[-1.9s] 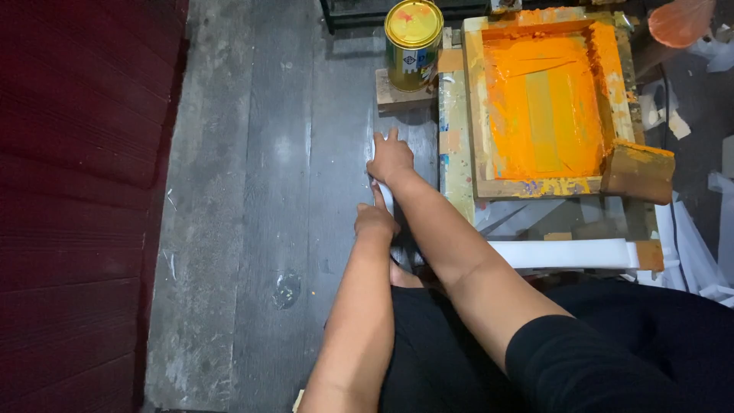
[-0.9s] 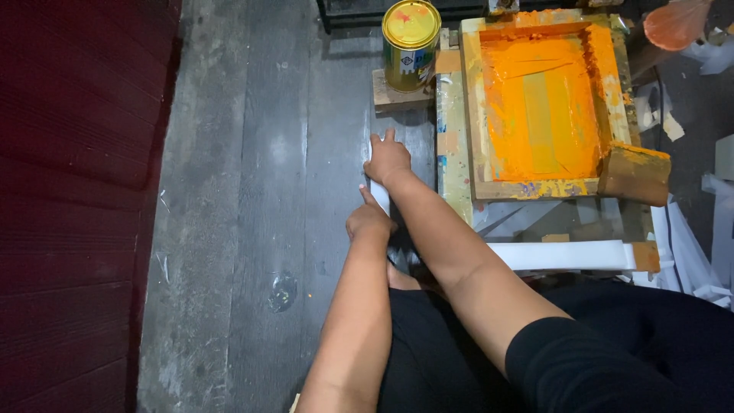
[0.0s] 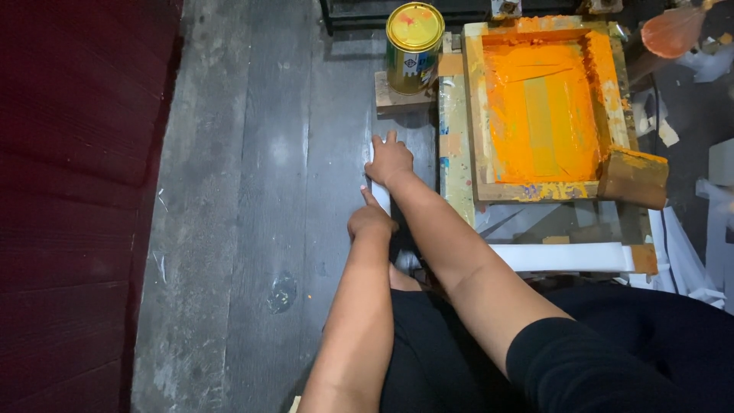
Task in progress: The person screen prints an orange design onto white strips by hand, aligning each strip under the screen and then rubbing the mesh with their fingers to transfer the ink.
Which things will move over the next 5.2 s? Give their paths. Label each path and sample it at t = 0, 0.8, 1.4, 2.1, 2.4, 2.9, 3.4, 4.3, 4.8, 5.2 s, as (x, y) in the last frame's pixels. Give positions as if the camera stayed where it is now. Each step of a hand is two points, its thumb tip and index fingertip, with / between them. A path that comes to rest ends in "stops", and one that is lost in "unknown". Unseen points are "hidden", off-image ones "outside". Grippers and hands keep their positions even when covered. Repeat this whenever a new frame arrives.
left hand: (393, 229)/(362, 193) (417, 207)/(358, 167) (567, 313)/(553, 233) (532, 279)/(529, 245) (532, 277)/(528, 248) (530, 277)/(526, 248) (532, 277)/(529, 247) (531, 277)/(534, 248) stops
right hand: (368, 163)/(376, 140) (407, 182)/(403, 165) (618, 306)/(610, 240) (572, 280)/(550, 239) (574, 274)/(546, 234) (582, 274)/(555, 237) (566, 280)/(550, 236) (573, 275)/(554, 243) stops

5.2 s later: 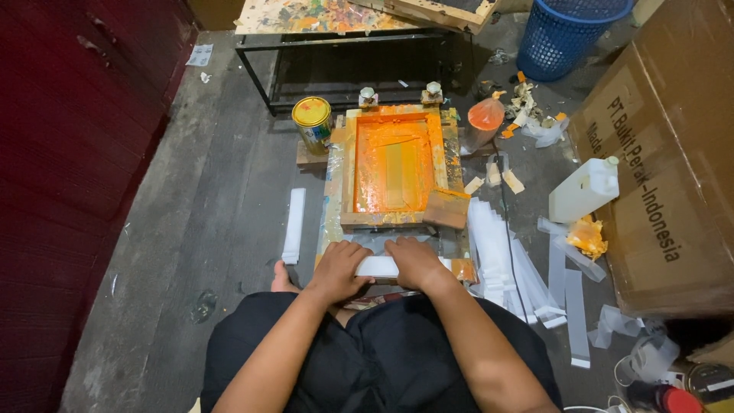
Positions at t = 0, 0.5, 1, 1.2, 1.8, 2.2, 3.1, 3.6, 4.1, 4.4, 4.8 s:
translucent white strip: (388, 266) (388, 266) (387, 265) (387, 266) (387, 265) (387, 264) (385, 255) (384, 254) (384, 247) (380, 232) (388, 222)
left hand: (371, 280)/(372, 255) (372, 280)/(371, 254) (373, 281)/(373, 255) (376, 282)/(374, 255) (376, 275)/(374, 256) (377, 275)/(375, 255) (373, 266)/(369, 244) (377, 268)/(370, 242) (359, 258)/(362, 238) (355, 250)/(352, 234) (371, 244)/(358, 225)
right hand: (402, 278)/(389, 254) (403, 278)/(389, 256) (398, 281)/(390, 255) (397, 282)/(391, 257) (398, 279)/(391, 256) (398, 278)/(392, 254) (390, 265)/(387, 244) (386, 234)/(399, 248) (393, 230)/(411, 242) (403, 216)/(410, 219) (385, 217)/(387, 219)

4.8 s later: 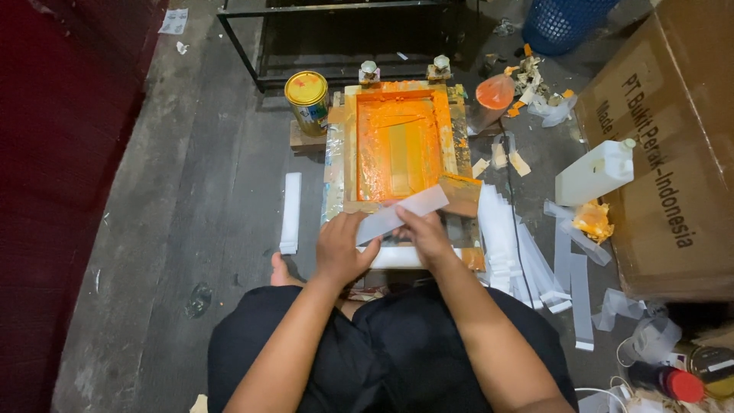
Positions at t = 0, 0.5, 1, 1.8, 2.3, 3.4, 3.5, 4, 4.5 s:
translucent white strip: (399, 213) (427, 204) (407, 217) (406, 237) (406, 237) (372, 212) (369, 211) (362, 209) (362, 201)
left hand: (380, 237)/(366, 216) (358, 214)/(354, 195) (347, 225)/(348, 193) (357, 231)/(358, 195) (359, 230)/(360, 198) (305, 210)/(316, 184) (303, 209)/(312, 184) (298, 208)/(311, 186) (302, 198)/(311, 192)
right hand: (395, 207)/(396, 208) (426, 188)/(405, 193) (421, 202)/(398, 195) (370, 232)/(361, 198) (364, 232)/(356, 197) (410, 201)/(402, 175) (416, 200)/(407, 174) (420, 198)/(404, 178) (417, 193)/(412, 184)

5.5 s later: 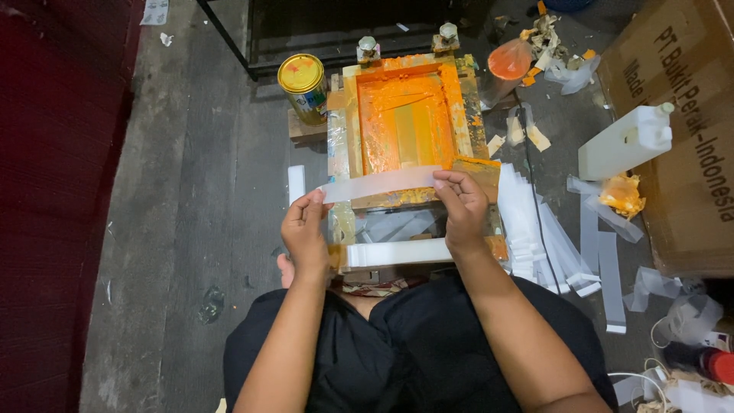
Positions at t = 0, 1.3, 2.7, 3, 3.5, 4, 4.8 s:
translucent white strip: (382, 182) (442, 216) (352, 198) (338, 214) (342, 239) (337, 233) (385, 203)
left hand: (317, 196)/(318, 192) (386, 226)/(377, 214) (309, 195)/(316, 181) (360, 216)/(356, 185) (368, 220)/(373, 186) (349, 217)/(359, 186) (334, 211)/(347, 187)
right hand: (437, 181)/(439, 172) (394, 215)/(383, 206) (414, 191)/(409, 180) (397, 202)/(392, 191) (373, 232)/(366, 217) (398, 211)/(392, 201) (442, 180)/(438, 178)

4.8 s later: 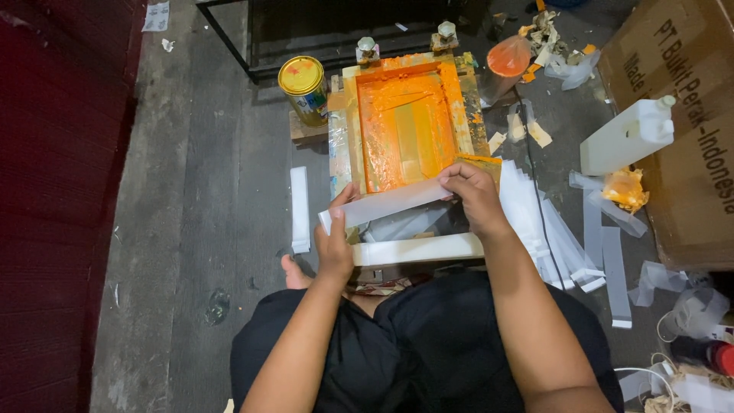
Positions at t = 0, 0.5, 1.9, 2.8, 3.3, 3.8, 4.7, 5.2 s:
translucent white strip: (387, 202) (400, 191) (439, 212) (428, 229) (428, 230) (426, 245) (430, 253) (425, 190)
wooden screen frame with orange ink: (406, 128) (406, 128) (406, 128) (406, 128) (406, 128) (406, 128) (406, 128) (409, 80)
left hand: (337, 211)/(349, 187) (346, 204)/(349, 190) (425, 269)/(425, 264) (438, 292)/(440, 280) (440, 289)/(433, 283) (437, 296)/(440, 279) (439, 305)/(440, 292) (423, 232)/(443, 208)
right hand: (443, 178)/(440, 176) (450, 169)/(446, 166) (454, 166)/(456, 170) (427, 181)/(429, 183) (425, 180)/(426, 183) (439, 185)/(431, 167) (443, 195)/(445, 174) (448, 123)/(441, 100)

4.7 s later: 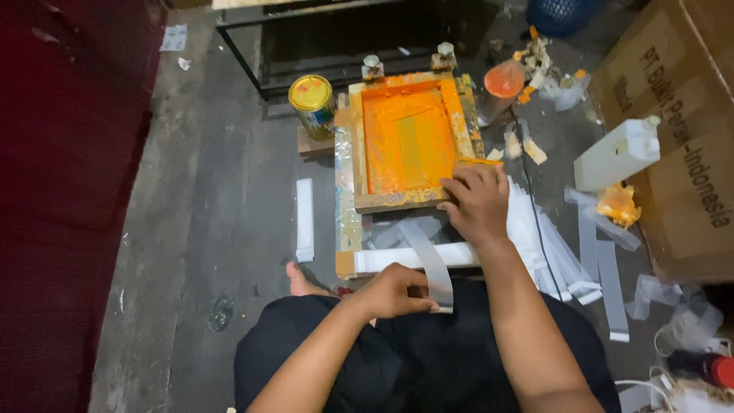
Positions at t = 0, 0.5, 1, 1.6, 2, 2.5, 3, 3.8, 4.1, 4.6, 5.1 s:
translucent white strip: (430, 258) (426, 199) (406, 180) (410, 190) (410, 190) (411, 192) hidden hidden hidden hidden hidden
wooden screen frame with orange ink: (409, 139) (412, 97) (410, 95) (410, 115) (410, 117) (410, 121) (411, 129) (409, 146) stops
wooden squeegee: (479, 172) (479, 172) (479, 172) (479, 172) (479, 172) (479, 172) (479, 172) (479, 172) (464, 117) (459, 134) (425, 132)
left hand: (439, 308)/(439, 296) (424, 239)/(443, 216) (402, 207)/(393, 183) (415, 226)/(412, 197) (428, 228)/(412, 199) (434, 232)/(416, 200) (436, 240)/(419, 200) (393, 205)/(361, 169) (390, 205)/(362, 167) (387, 201)/(362, 169) (387, 199)/(364, 168)
right hand: (443, 205)/(445, 184) (447, 135)/(441, 114) (449, 132)/(446, 119) (446, 163)/(449, 143) (448, 166)/(451, 144) (449, 175)/(449, 147) (450, 189)/(445, 155) (438, 216)/(430, 152) (436, 163)/(452, 128) (433, 150)/(446, 134) (404, 152)/(411, 139)

